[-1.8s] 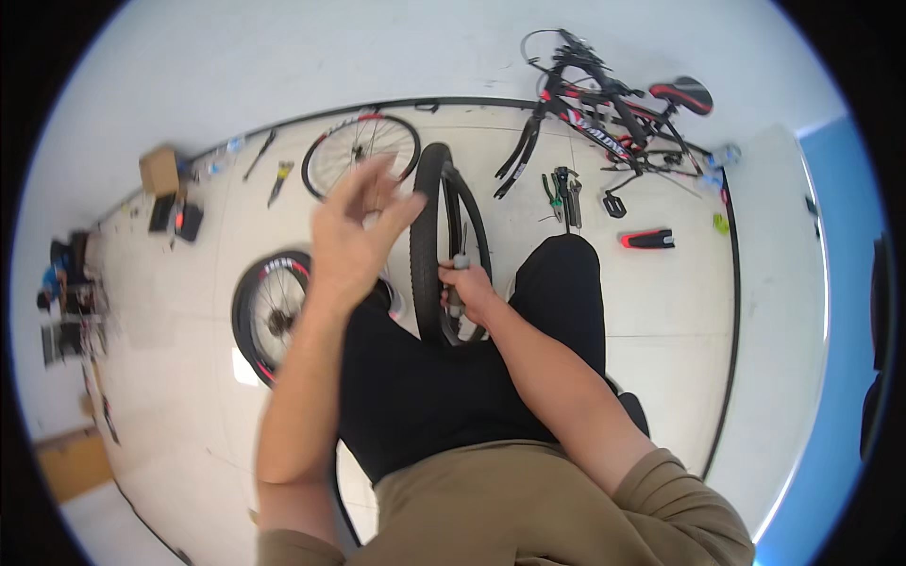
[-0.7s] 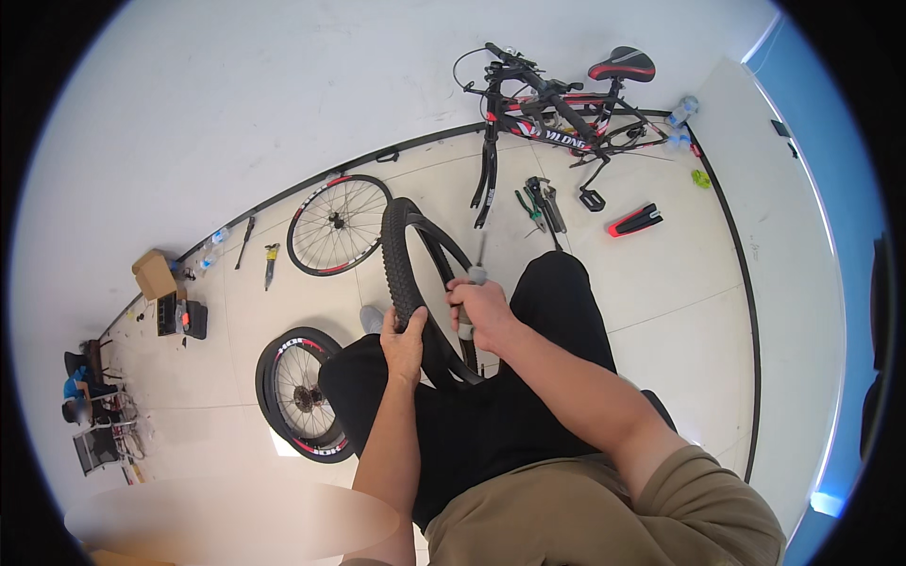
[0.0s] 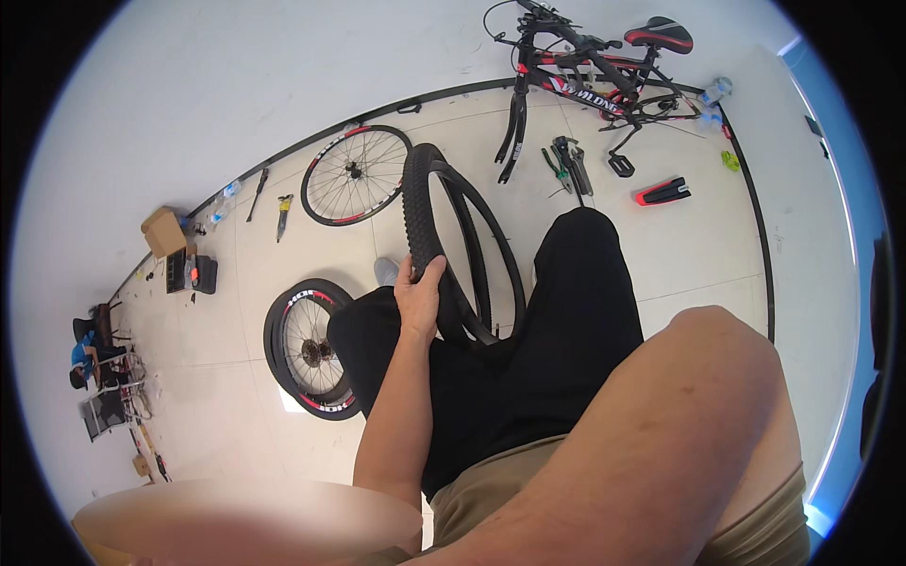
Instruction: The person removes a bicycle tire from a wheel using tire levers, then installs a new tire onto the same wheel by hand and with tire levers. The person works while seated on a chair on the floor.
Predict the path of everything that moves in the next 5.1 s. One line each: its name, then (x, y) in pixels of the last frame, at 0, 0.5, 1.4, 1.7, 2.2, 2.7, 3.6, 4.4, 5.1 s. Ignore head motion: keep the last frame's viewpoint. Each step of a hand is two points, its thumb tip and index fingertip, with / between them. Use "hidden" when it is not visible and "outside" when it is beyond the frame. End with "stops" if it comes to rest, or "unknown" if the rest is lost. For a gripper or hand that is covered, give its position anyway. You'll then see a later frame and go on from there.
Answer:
black knobby bicycle tire: (423, 238) (419, 180) (415, 227) (405, 207) (406, 219) (403, 230) (400, 231) (386, 239) (419, 239)
black inner tube: (491, 233) (453, 181) (484, 222) (485, 208) (475, 212) (469, 217) (467, 226) (452, 229) (479, 197)
gray-handled screwdriver: (272, 357) (410, 239) (455, 239) (444, 232) (449, 271) (439, 276) (445, 276) (447, 271) (509, 188)
left hand: (439, 259)/(430, 249) (439, 256)/(428, 250) (432, 228)/(402, 225) (423, 225)/(414, 221) (433, 257)/(402, 245) (429, 275)/(409, 250) (426, 279)/(409, 255) (412, 270)/(396, 250) (420, 253)/(420, 240)
right hand: outside/(249, 527) (401, 295)/(392, 254) (437, 256)/(443, 255) (428, 252)/(431, 244) (440, 296)/(444, 286) (438, 304)/(434, 294) (450, 293)/(446, 288) (446, 294)/(440, 285) (499, 207)/(504, 206)

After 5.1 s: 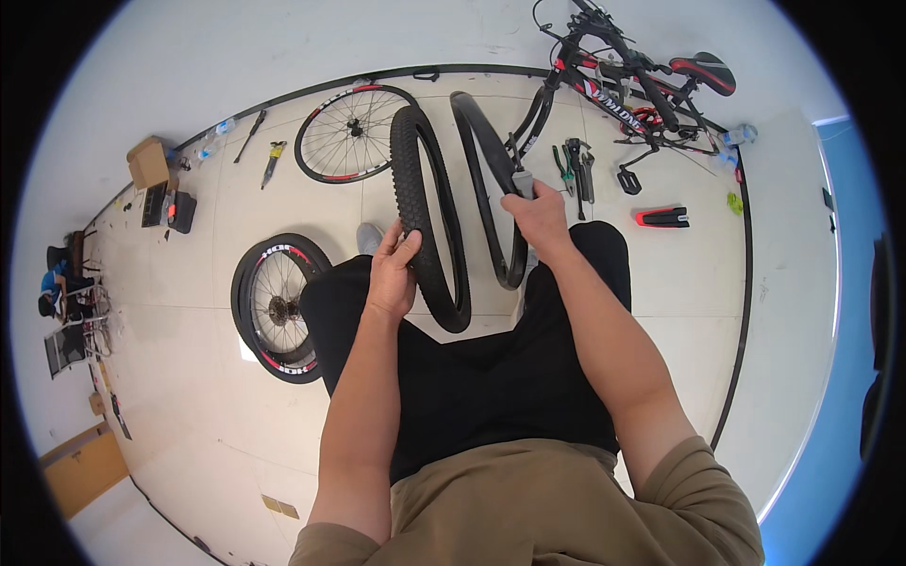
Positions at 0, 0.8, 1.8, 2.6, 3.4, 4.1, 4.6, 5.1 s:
black inner tube: (490, 184) (479, 202) (465, 198) (463, 222) (478, 216) (470, 206) (469, 201) (457, 218)
gray-handled screwdriver: (522, 183) (509, 222) (483, 137) (500, 233) (510, 188) (508, 167) (507, 182) (459, 243)
left hand: (416, 230)/(418, 216) (424, 238)/(428, 227) (417, 242)/(428, 214) (432, 246)/(442, 213) (418, 245)/(428, 215) stops
right hand: (508, 199)/(513, 199) (488, 244)/(489, 233) (452, 141)/(458, 146) (484, 253)/(471, 236) (482, 200)/(481, 195) (476, 181)/(473, 175) (478, 194)/(474, 186) (444, 252)/(451, 248)

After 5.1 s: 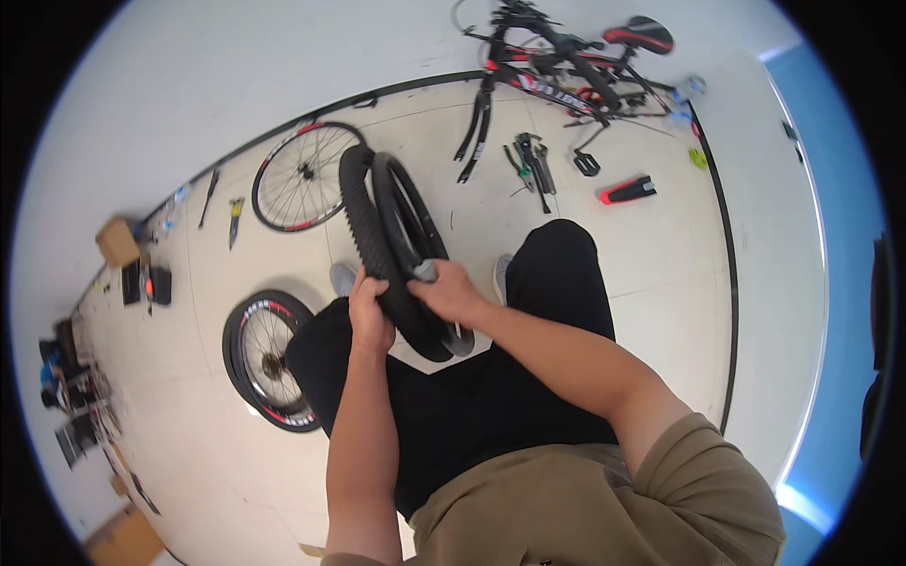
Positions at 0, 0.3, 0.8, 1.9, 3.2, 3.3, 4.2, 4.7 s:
black knobby bicycle tire: (377, 255) (347, 256) (318, 258) (340, 261) (400, 243) (390, 245) (381, 250) (397, 191)
black inner tube: (416, 248) (394, 257) (378, 259) (392, 261) (432, 235) (427, 237) (422, 240) (430, 198)
gray-handled screwdriver: (423, 272) (408, 278) (386, 278) (404, 266) outside outside (485, 206) (516, 213)
left hand: (381, 283)/(384, 251) (367, 290)/(371, 260) (352, 296)/(367, 265) (369, 293)/(384, 268) (400, 263)/(405, 261) (397, 264)/(404, 264) (392, 255)/(381, 254) (362, 142)/(358, 149)
right hand: (411, 285)/(417, 278) (402, 288)/(406, 267) (387, 287)/(384, 264) (399, 275)/(401, 253) outside outside (499, 249)/(486, 173) (521, 241)/(521, 200)

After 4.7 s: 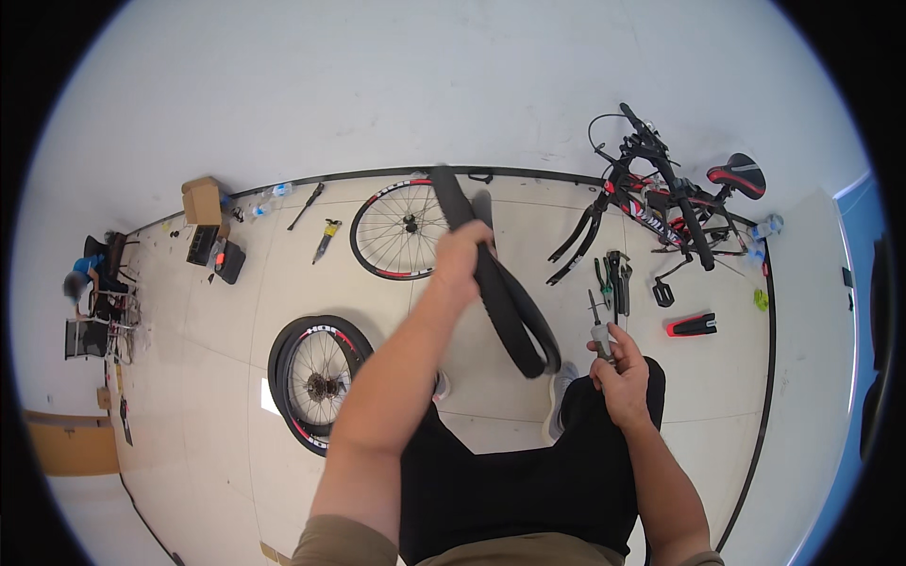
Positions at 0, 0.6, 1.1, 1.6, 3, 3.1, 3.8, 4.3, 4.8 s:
black knobby bicycle tire: (490, 272) (397, 226) stops
black inner tube: (515, 286) (417, 224) stops
gray-handled screwdriver: (600, 337) (583, 332) (571, 336) (561, 349) (573, 366) (580, 371) (570, 391) (559, 389) (548, 392)
rear bicycle wheel with tire and cassette: (321, 385) (321, 385) (321, 385) (321, 385) (321, 385) (321, 385) (324, 386) (310, 386) (263, 362)
left hand: (489, 231)/(484, 236) (319, 302)/(323, 306) (410, 350)/(400, 335) (487, 392)/(480, 373) (387, 413)/(379, 412) (400, 433)/(381, 430) (393, 422)/(379, 410) (361, 413)/(347, 403) (242, 370)/(246, 376)
right hand: (597, 363)/(607, 326) (582, 358)/(589, 321) (570, 358)/(577, 323) (550, 367)/(553, 354) (563, 375)/(564, 369) (568, 383)/(571, 376) (559, 412)/(565, 401) (551, 413)/(556, 398) (539, 414)/(540, 402)

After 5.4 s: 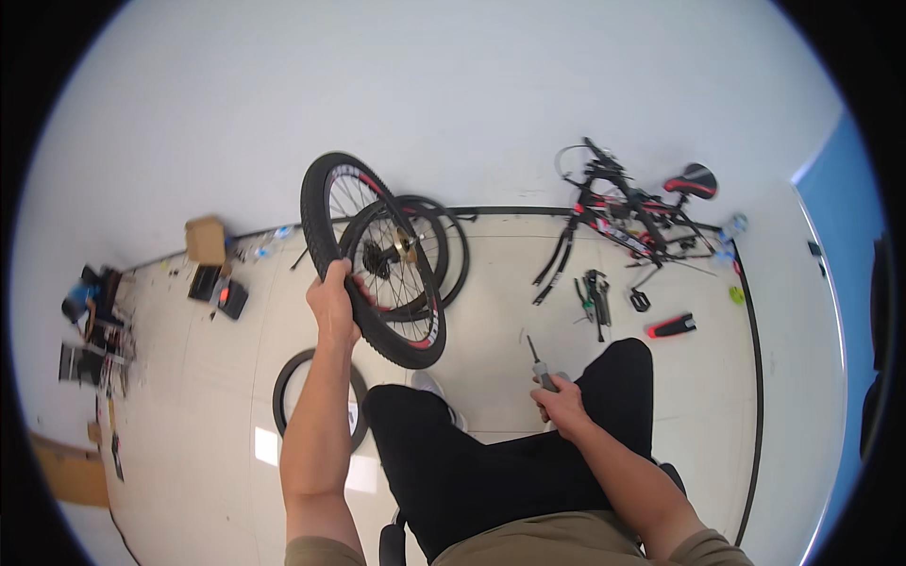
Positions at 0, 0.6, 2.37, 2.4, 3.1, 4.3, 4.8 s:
gray-handled screwdriver: (542, 372) (547, 361) (517, 362) (517, 362) (507, 360) (529, 316) (522, 322)
rear bicycle wheel with tire and cassette: (374, 260) (481, 357) (498, 349) (498, 349) (499, 345) (517, 314) (510, 323)
left hand: (347, 260)/(351, 272) (476, 366)/(472, 368) (506, 371)/(486, 362) (505, 371)/(487, 362) (491, 356)/(483, 346) (491, 367)/(464, 328) (469, 373)/(454, 350)
right hand: (534, 395)/(534, 384) (538, 371)/(531, 377) (501, 379)/(501, 374) (500, 379)/(501, 374) (494, 375)/(494, 374) (518, 305)/(515, 301) (513, 310)/(506, 309)

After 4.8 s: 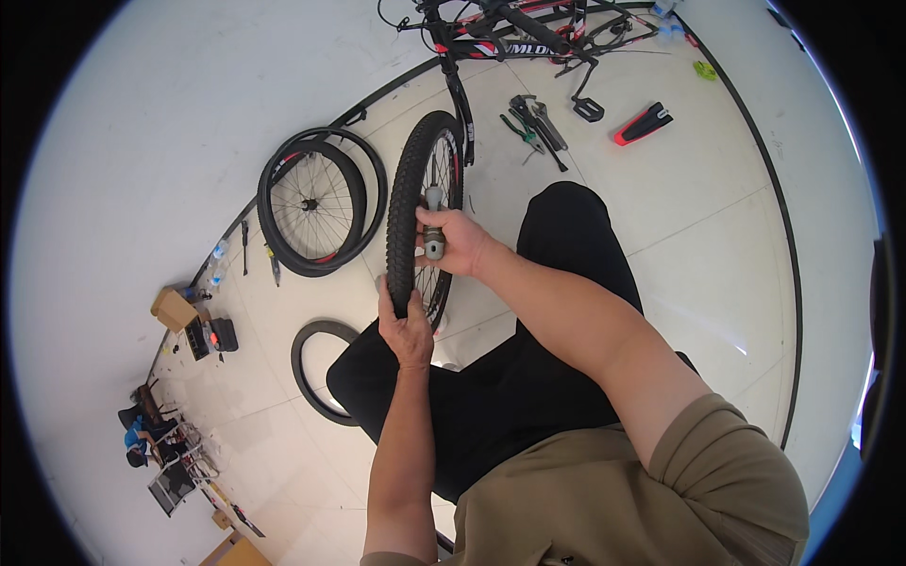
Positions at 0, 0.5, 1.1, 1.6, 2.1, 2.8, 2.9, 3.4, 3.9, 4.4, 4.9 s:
gray-handled screwdriver: (433, 215) (436, 221) (435, 224) (445, 210) (443, 214) (441, 246) (450, 246) (450, 267) (455, 258) (442, 259) (443, 253)
rear bicycle wheel with tire and cassette: (426, 219) (432, 221) (429, 232) (435, 219) (434, 221) (431, 232) (432, 231) (415, 251) (411, 245) (419, 244) (432, 240)
left hand: (415, 294)/(388, 278) (420, 256)/(385, 247) (404, 265)/(387, 252) (408, 258)/(391, 243) (405, 259)/(386, 248) (391, 267)/(371, 258) (395, 264)/(376, 257) (386, 279)/(366, 270) (398, 275)/(365, 270) (399, 282)/(388, 278) (428, 278)/(402, 268)
right hand: (415, 209)/(407, 213) (422, 208)/(414, 209) (413, 218)/(410, 218) (420, 209)/(418, 206) (419, 222)/(418, 210) (424, 266)/(423, 247) (433, 267)/(432, 248) (434, 294)/(435, 275) (438, 277)/(440, 273) (422, 269)/(418, 262) (421, 256)/(422, 254)

